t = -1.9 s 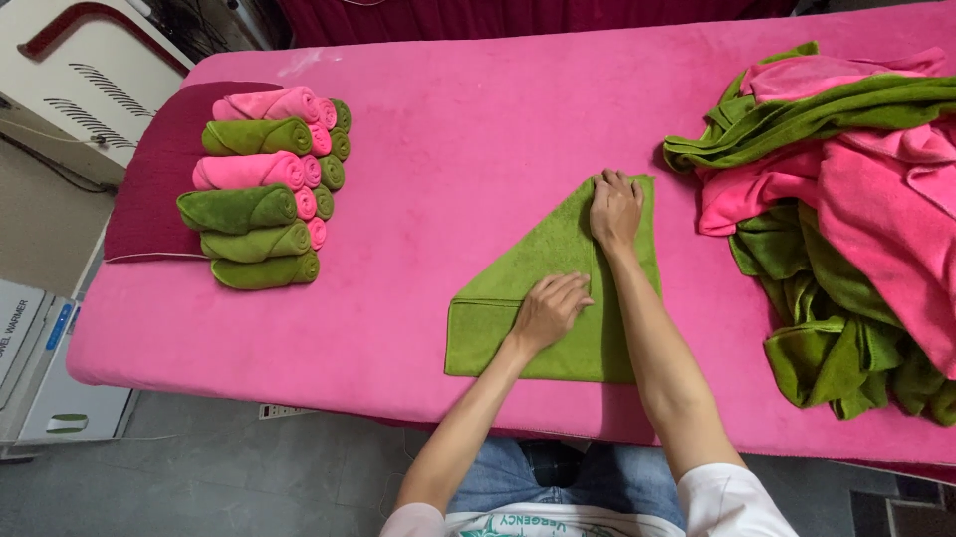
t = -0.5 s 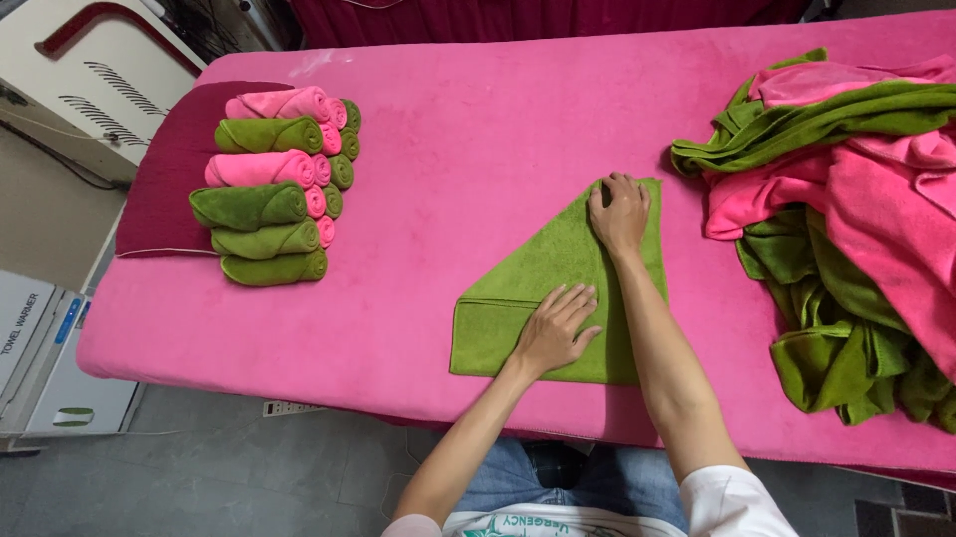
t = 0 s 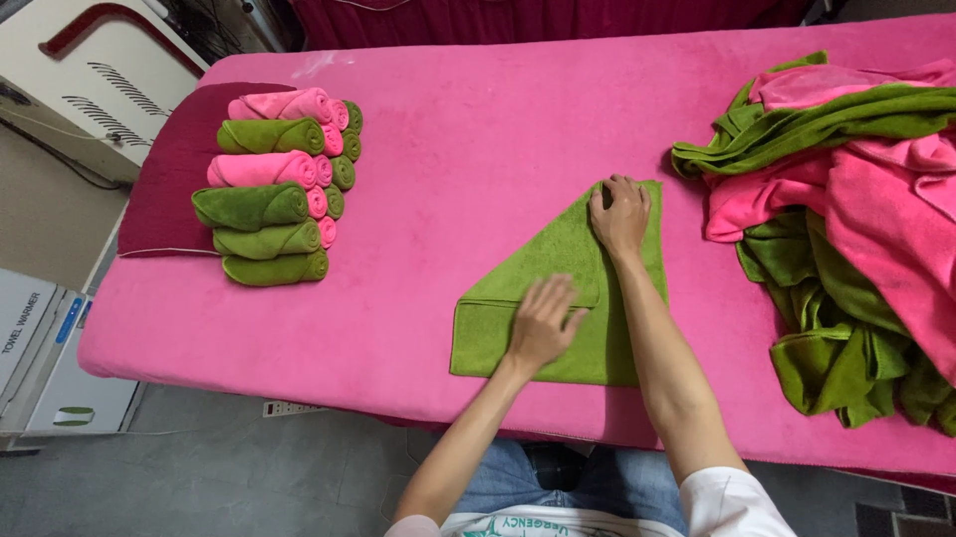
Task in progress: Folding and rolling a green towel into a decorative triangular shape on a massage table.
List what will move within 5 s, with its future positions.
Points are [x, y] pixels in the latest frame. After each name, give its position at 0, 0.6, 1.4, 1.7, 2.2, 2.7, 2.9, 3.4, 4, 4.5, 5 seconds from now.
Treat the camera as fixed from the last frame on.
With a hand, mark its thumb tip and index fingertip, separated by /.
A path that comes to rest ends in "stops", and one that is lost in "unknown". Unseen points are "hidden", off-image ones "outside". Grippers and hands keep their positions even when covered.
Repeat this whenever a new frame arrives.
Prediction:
left hand: [591, 310]/[581, 289] [503, 288]/[495, 272] [468, 289]/[466, 276] [462, 298]/[466, 286] [463, 302]/[460, 291] [488, 307]/[481, 300] [653, 407]/[647, 388] [645, 246]/[638, 217] [634, 211]/[626, 189] [679, 409]/[680, 385] [671, 395]/[682, 377]
right hand: [594, 189]/[604, 181] [579, 196]/[590, 174] [551, 240]/[560, 209] [560, 236]/[566, 210] [572, 231]/[575, 211] [722, 356]/[721, 336] [735, 353]/[735, 336] [718, 350]/[722, 330] [727, 346]/[731, 326] [746, 350]/[743, 332] [742, 354]/[740, 335]

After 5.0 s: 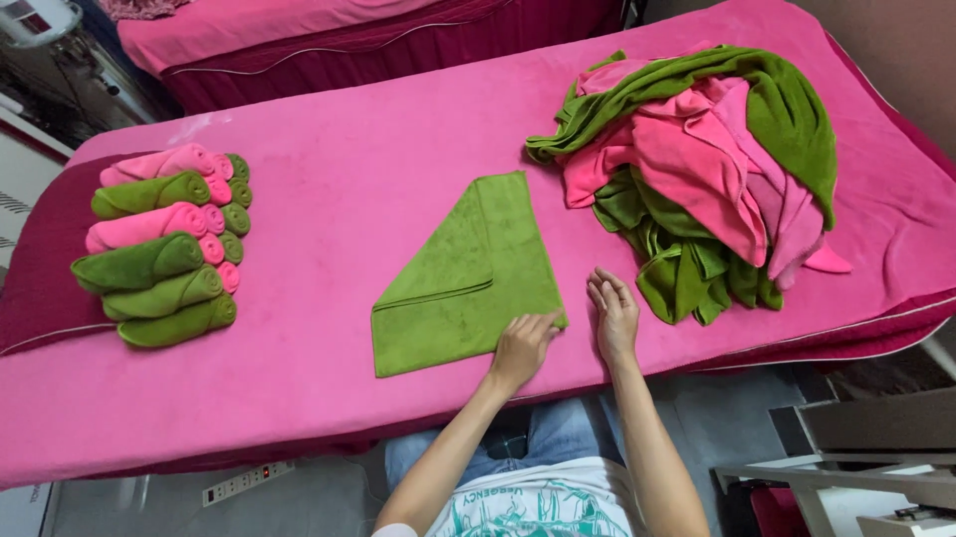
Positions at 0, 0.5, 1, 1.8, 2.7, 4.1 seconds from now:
green towel: [474, 283] [476, 278] [475, 276] [472, 273] [464, 273] [453, 267]
left hand: [560, 331]/[565, 313] [541, 304]/[535, 283] [533, 226]/[518, 198] [531, 240]/[519, 225] [478, 332]/[472, 308] [454, 359]/[442, 337]
right hand: [605, 282]/[602, 269] [566, 298]/[541, 282] [560, 293]/[546, 277] [560, 282]/[542, 266] [540, 274]/[556, 252] [489, 235]/[513, 214]

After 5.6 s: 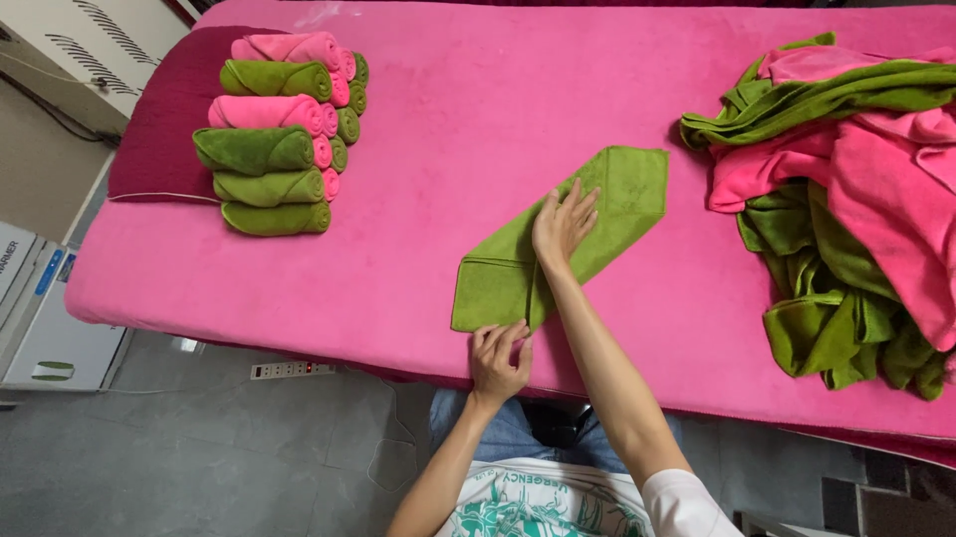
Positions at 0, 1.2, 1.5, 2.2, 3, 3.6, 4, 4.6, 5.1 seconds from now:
left hand: [529, 338]/[526, 322] [523, 332]/[523, 318] [525, 333]/[524, 320] [526, 331]/[520, 315] [553, 208]/[545, 200] [541, 206]/[541, 205] stops
right hand: [554, 191]/[577, 178] [549, 226]/[554, 213] [539, 246]/[546, 224] [528, 238]/[535, 212] [594, 216]/[594, 197] [594, 225]/[603, 199] [584, 233]/[587, 208] [537, 288]/[550, 247] [516, 328]/[532, 266]

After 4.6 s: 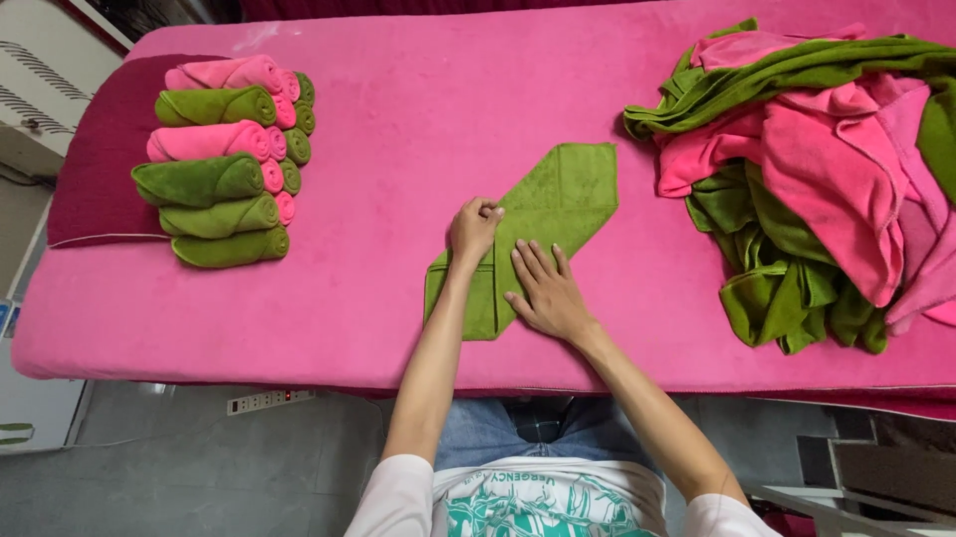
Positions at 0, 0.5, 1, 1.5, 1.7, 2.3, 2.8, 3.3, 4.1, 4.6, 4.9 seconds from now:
left hand: [501, 212]/[496, 208] [501, 214]/[495, 209] [499, 212]/[494, 207] [495, 205]/[489, 202] [507, 211]/[496, 203] [503, 210]/[496, 203] [500, 212]/[497, 206] [497, 207]/[489, 198] [518, 330]/[494, 307] [514, 331]/[504, 308] [522, 352]/[507, 318]
right hand: [503, 294]/[511, 251] [486, 337]/[496, 272] [515, 275]/[515, 245] [569, 222]/[584, 198] [569, 222]/[584, 197] [537, 252]/[531, 225] [531, 258]/[527, 229] [527, 266]/[519, 239] stops

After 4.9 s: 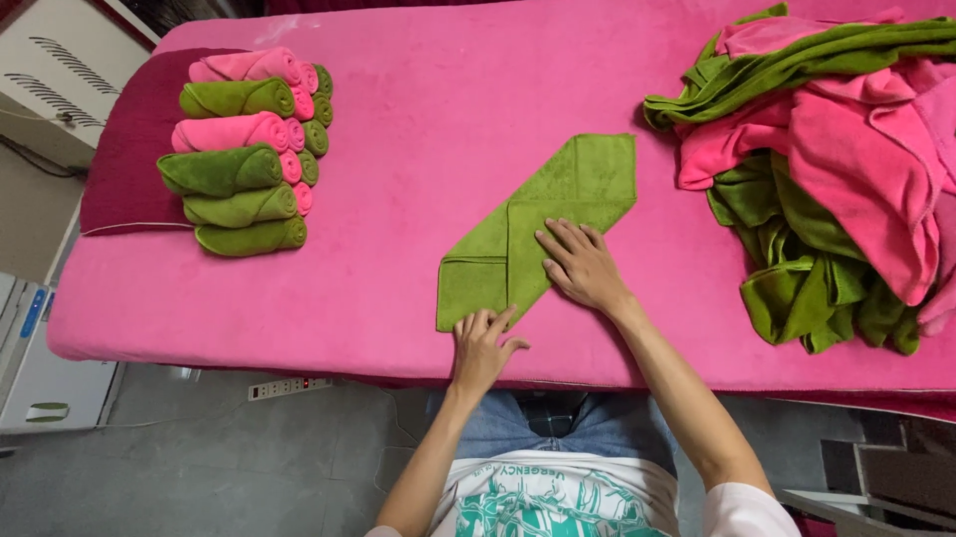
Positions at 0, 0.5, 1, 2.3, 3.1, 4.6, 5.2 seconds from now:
green towel: [536, 231] [535, 231] [534, 233] [462, 245] [552, 239] [547, 234] [547, 231]
left hand: [529, 343]/[515, 309] [512, 317]/[512, 308] [509, 315]/[510, 307] [465, 117]/[457, 110] [602, 148]/[604, 132] [508, 208]/[505, 179] [507, 219]/[504, 178]
right hand: [543, 261]/[534, 233] [567, 271]/[547, 240] [573, 249]/[559, 231] [489, 233]/[494, 237] [581, 220]/[579, 231] [540, 200]/[551, 176] [539, 203]/[549, 177]

